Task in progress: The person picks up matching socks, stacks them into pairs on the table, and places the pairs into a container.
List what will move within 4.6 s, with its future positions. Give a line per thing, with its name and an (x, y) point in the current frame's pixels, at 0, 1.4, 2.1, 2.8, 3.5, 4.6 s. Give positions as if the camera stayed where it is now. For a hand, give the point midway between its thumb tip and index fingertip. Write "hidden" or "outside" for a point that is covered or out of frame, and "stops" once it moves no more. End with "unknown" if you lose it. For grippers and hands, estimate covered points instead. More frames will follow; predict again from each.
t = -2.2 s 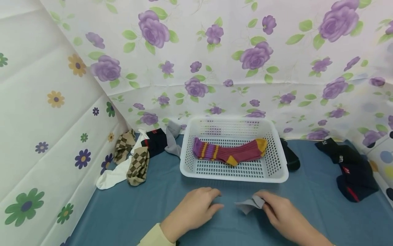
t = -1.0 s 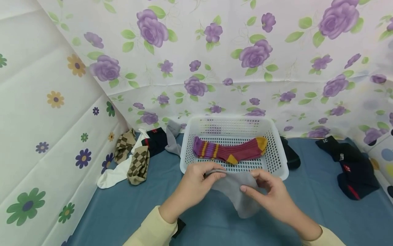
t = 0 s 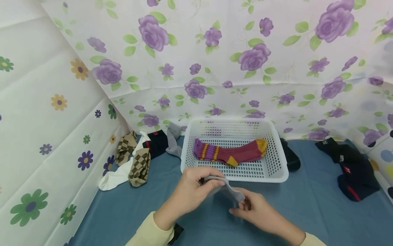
gray sock: (228, 190) (225, 212) (230, 206) (230, 206) (230, 205) (227, 208)
left hand: (221, 179) (195, 194) (201, 197) (205, 198) (204, 203) (180, 148)
right hand: (227, 199) (248, 208) (252, 207) (250, 202) (247, 206) (247, 207)

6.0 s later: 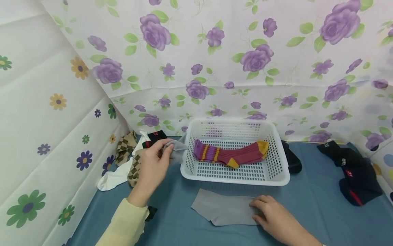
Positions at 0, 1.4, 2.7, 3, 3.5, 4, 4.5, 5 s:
gray sock: (176, 148) (231, 193) (228, 185) (230, 184) (228, 189) (229, 195) (231, 206) (230, 205)
left hand: (172, 143) (229, 180) (196, 170) (197, 168) (192, 172) (195, 181) (200, 195) (201, 193)
right hand: (247, 210) (236, 191) (262, 181) (266, 182) (268, 191) (262, 194) (260, 205) (252, 201)

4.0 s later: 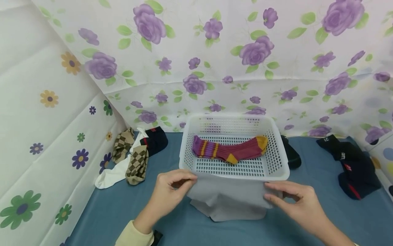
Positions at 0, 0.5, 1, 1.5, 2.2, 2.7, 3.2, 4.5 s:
gray sock: (228, 192) (230, 203) (229, 202) (229, 203) stops
left hand: (194, 179) (199, 192) (200, 190) (199, 190) (203, 190) (213, 205) (211, 205) (199, 192)
right hand: (262, 190) (259, 201) (251, 198) (250, 200) (250, 199) (243, 208) (247, 211) (252, 200)

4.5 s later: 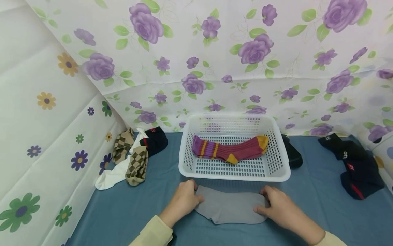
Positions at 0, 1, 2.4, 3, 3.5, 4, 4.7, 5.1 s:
gray sock: (230, 206) (230, 206) (230, 180) (232, 157) (231, 155) (232, 147) (231, 144) (229, 145)
left hand: (199, 192) (201, 190) (193, 169) (196, 150) (192, 147) (201, 142) stops
right hand: (252, 201) (251, 201) (263, 172) (265, 149) (265, 153) (258, 141) (255, 140) (253, 141)

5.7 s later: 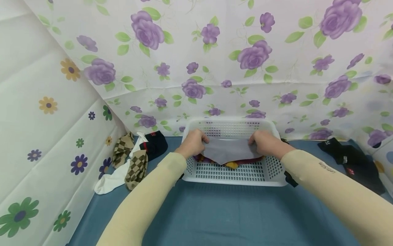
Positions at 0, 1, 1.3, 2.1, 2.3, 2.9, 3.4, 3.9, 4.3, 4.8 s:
black sock with white COTTON lettering: (294, 163) (294, 163) (294, 163) (294, 163) (294, 163) (294, 163) (294, 163) (287, 154) (288, 159) (290, 190)
left hand: (203, 145) (206, 145) (206, 152) (198, 139) (195, 152) (207, 195) (207, 198) (208, 202) (210, 204) (212, 204)
right hand: (251, 146) (247, 147) (247, 159) (260, 142) (268, 156) (268, 194) (293, 154) (273, 153) (278, 163) (284, 187)

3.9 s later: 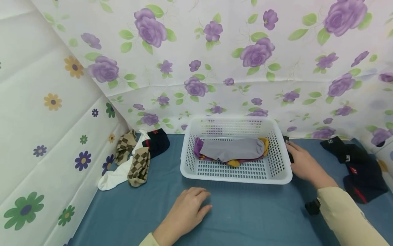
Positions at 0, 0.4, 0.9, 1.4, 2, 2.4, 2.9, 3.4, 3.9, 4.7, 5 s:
black sock with white COTTON lettering: (289, 152) (290, 157) (292, 186) (245, 209) (228, 197) (229, 199) (234, 200) (234, 200) (235, 198) (229, 184) (229, 184)
left hand: (209, 200) (211, 201) (213, 202) (225, 195) (230, 185) (226, 183) (218, 191) (212, 185) (204, 179) (191, 166) (189, 163)
right hand: (275, 151) (280, 162) (286, 186) (260, 209) (234, 192) (229, 193) (241, 187) (243, 190) (254, 189) (263, 179) (267, 184)

